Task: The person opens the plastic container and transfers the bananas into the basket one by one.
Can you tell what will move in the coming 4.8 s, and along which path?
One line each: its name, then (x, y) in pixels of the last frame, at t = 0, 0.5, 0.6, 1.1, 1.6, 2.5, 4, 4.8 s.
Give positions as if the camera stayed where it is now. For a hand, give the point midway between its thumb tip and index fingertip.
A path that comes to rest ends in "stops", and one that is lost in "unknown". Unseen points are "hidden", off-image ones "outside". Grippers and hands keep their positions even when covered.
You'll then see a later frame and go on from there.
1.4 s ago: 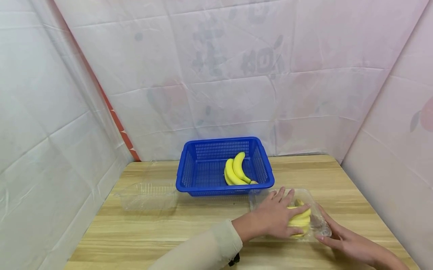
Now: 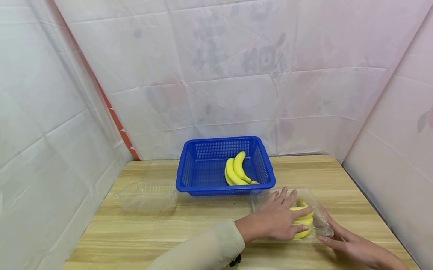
left hand: (320, 220) (320, 220) (320, 219) (313, 221) (297, 224) (298, 222) unknown

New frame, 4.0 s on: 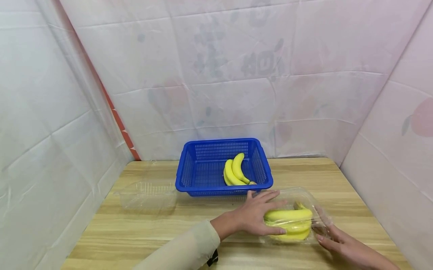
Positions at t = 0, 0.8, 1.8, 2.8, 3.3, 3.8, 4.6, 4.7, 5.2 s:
bunch of three yellow bananas: (289, 224) (289, 224) (289, 224) (289, 224) (289, 224) (289, 224) (289, 224) (289, 224) (291, 239)
right hand: (325, 223) (325, 222) (326, 224) (329, 229) stops

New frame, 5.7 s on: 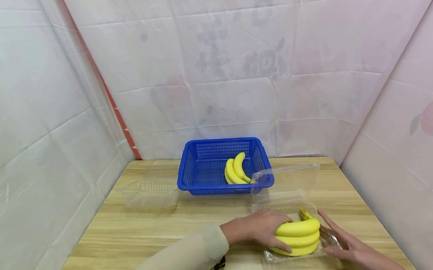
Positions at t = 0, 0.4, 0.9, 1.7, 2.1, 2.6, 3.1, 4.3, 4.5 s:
bunch of three yellow bananas: (295, 236) (295, 236) (295, 235) (295, 234) (296, 232) (296, 226) (296, 218) (246, 162) (237, 158)
left hand: (299, 241) (298, 241) (300, 238) (301, 237) (298, 235) (295, 231) (293, 222) (246, 169) (238, 164)

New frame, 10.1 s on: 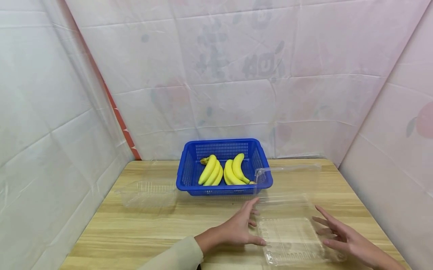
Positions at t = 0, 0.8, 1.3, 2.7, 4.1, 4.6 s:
clear plastic clamshell container: (291, 218) (306, 218) (313, 215) (311, 215) (304, 195) (306, 196)
left hand: (269, 221) (286, 219) (291, 214) (288, 211) (280, 191) (280, 190)
right hand: (328, 223) (345, 225) (351, 223) (350, 220) (341, 189) (342, 188)

